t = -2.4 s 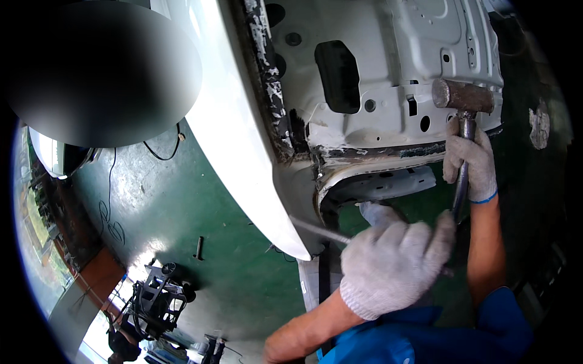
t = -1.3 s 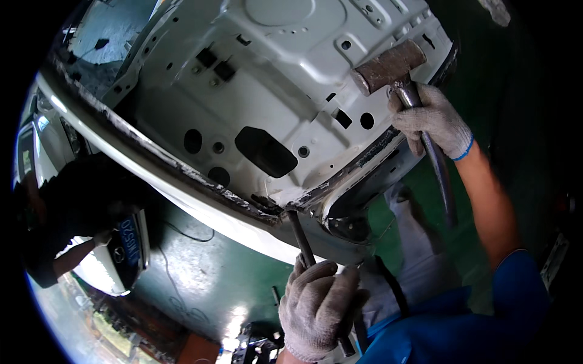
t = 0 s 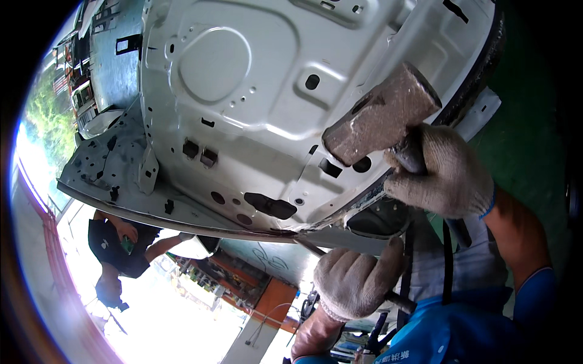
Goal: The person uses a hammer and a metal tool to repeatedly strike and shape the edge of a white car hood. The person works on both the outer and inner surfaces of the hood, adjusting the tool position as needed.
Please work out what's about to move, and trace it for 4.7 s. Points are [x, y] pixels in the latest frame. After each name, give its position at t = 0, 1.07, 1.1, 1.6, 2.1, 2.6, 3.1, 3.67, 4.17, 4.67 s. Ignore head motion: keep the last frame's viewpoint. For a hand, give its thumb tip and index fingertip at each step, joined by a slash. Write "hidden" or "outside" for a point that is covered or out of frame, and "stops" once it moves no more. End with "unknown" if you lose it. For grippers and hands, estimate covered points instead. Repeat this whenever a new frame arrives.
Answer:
rusty club hammer with steel handle: [392, 126] [405, 117] [404, 115] [280, 191] [271, 210] [281, 212] [350, 171] [431, 141] [423, 141] [502, 222]
long steel chisel: [351, 273] hidden hidden hidden [309, 230] [302, 238] [307, 231] [316, 217] [302, 212] [307, 200]
left hand: [395, 254]/[391, 240] [377, 239]/[364, 216] [377, 249]/[366, 227] [307, 232]/[300, 236] [309, 232]/[301, 235] [304, 234]/[299, 236] [318, 254]/[306, 243] [376, 213]/[372, 176] [347, 200]/[336, 169] [341, 182]/[328, 163]
right hand: [393, 182]/[397, 155] [403, 177]/[401, 149] [402, 178]/[401, 150] [290, 230]/[299, 220] [281, 245]/[291, 236] [291, 251]/[303, 240] [348, 231]/[347, 191] [409, 198]/[409, 144] [410, 194]/[404, 152] unknown

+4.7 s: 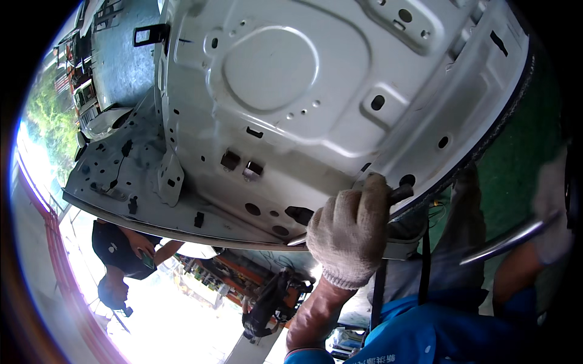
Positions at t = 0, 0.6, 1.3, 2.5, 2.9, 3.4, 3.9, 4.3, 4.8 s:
rusty club hammer with steel handle: [519, 237] [512, 146] [504, 175] [538, 247] [527, 159] [513, 175] [505, 202] [464, 266] [476, 234]
long steel chisel: [353, 215] [345, 234] [346, 222] [357, 228] [364, 245] [353, 251] [352, 259] [342, 260] [346, 260]
left hand: [385, 197]/[376, 181] [394, 215]/[391, 198] [374, 193]/[369, 178] [383, 209]/[384, 191] [406, 222]/[410, 210] [396, 232]/[398, 224] [394, 225]/[385, 217] [385, 238]/[382, 232] [392, 234]/[385, 231]

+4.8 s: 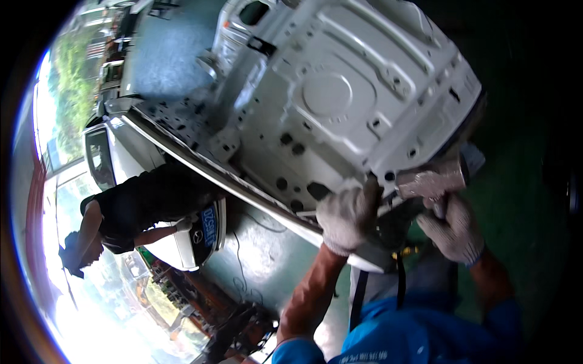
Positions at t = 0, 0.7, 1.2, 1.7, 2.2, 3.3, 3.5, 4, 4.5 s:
rusty club hammer with steel handle: [434, 183] [463, 238] [465, 233] [439, 237] [439, 278] [441, 233] [468, 232] [411, 168] [399, 135]
long steel chisel: [346, 208] [356, 227] [355, 222] [344, 221] [345, 221] [351, 219] [369, 234] hidden hidden
left hand: [378, 191]/[374, 184] [391, 225]/[394, 214] [380, 221]/[378, 211] [374, 224]/[370, 213] [370, 223]/[367, 214] [378, 224]/[372, 218] [397, 238]/[396, 231] [344, 290]/[341, 289] [409, 306]/[413, 305]
right hand: [446, 222]/[446, 203] [451, 251]/[450, 239] [448, 256]/[452, 245] [429, 254]/[426, 244] [458, 245]/[457, 238] [432, 247]/[425, 240] [450, 248]/[450, 239] [409, 188]/[418, 188] [393, 136]/[394, 130]

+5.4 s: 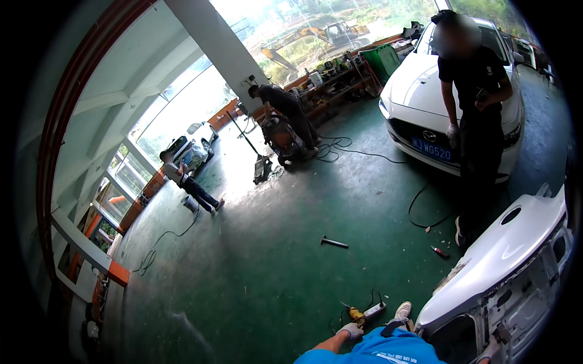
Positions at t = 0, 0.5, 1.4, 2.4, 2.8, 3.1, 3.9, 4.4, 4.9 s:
long steel chisel: hidden hidden hidden hidden hidden hidden [359, 314] [362, 308] [365, 301]
left hand: [364, 331]/[361, 332] [371, 320]/[369, 319] [369, 325]/[366, 325] [368, 325]/[366, 323] [369, 325]/[365, 325] [367, 324]/[365, 324] [365, 322]/[362, 323] [343, 262]/[341, 254] [366, 305]/[366, 304]

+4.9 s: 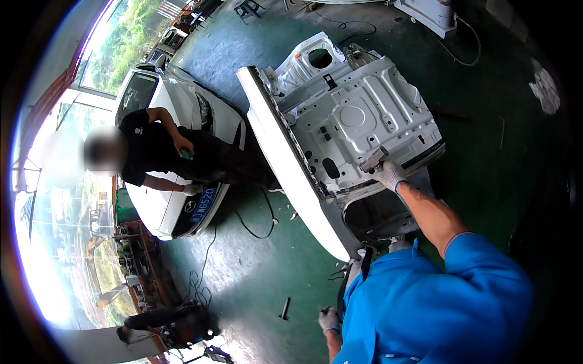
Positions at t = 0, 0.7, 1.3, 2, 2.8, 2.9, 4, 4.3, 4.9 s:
rusty club hammer with steel handle: [374, 161] [379, 162] [379, 163] [373, 170] [379, 178] [379, 178] [398, 158] [403, 150] [434, 155]
long steel chisel: [324, 311] [321, 301] [285, 260] [358, 190] [341, 184] [340, 184] [337, 170] stops
left hand: [328, 311]/[328, 309] [328, 293]/[330, 292] [292, 257]/[289, 258] [378, 205]/[376, 199] [361, 197]/[365, 184] [360, 196]/[365, 184] [355, 166]/[353, 160] [357, 162]/[354, 159] [359, 163]/[355, 159]
right hand: [371, 176]/[379, 171] [381, 172]/[386, 171] [376, 175]/[383, 173] [377, 179]/[379, 178] [373, 181]/[376, 177] [373, 182]/[376, 177] [388, 171]/[390, 167] [391, 167]/[394, 154] [409, 173]/[415, 157]

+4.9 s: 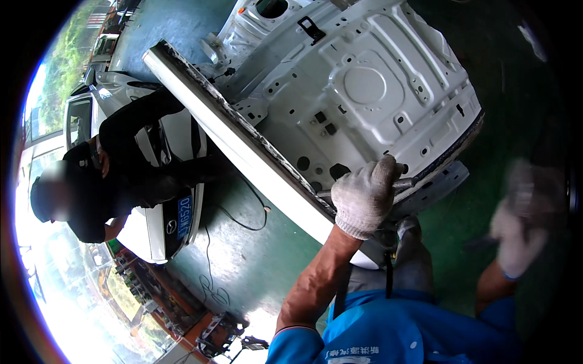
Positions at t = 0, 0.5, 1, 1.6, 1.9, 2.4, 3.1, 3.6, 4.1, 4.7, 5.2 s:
rusty club hammer with steel handle: [533, 193] [452, 205] [446, 227] [452, 208] [457, 200] [473, 175] [483, 166] [462, 211] [446, 234] [445, 233] [423, 239]
long steel chisel: [365, 188] [374, 211] [371, 215] [366, 198] [363, 192] [361, 188] [360, 190] [377, 222] [360, 222] [358, 217] [360, 214]
left hand: [398, 175]/[392, 169] [406, 203]/[402, 199] [400, 213]/[398, 203] [390, 187]/[387, 173] [393, 178]/[386, 168] [391, 170]/[385, 165] [383, 174]/[383, 167] [403, 222]/[405, 209] [385, 225]/[383, 216] [380, 219]/[377, 211] [384, 215]/[375, 210]
right hand: [493, 212]/[501, 182] [440, 224]/[441, 203] [433, 244]/[434, 225] [439, 226]/[439, 216] [444, 219]/[446, 207] [450, 218]/[455, 193] [452, 213]/[463, 195] [445, 241]/[451, 233] [427, 262]/[433, 251] [427, 256]/[429, 251] [406, 255]/[414, 241]

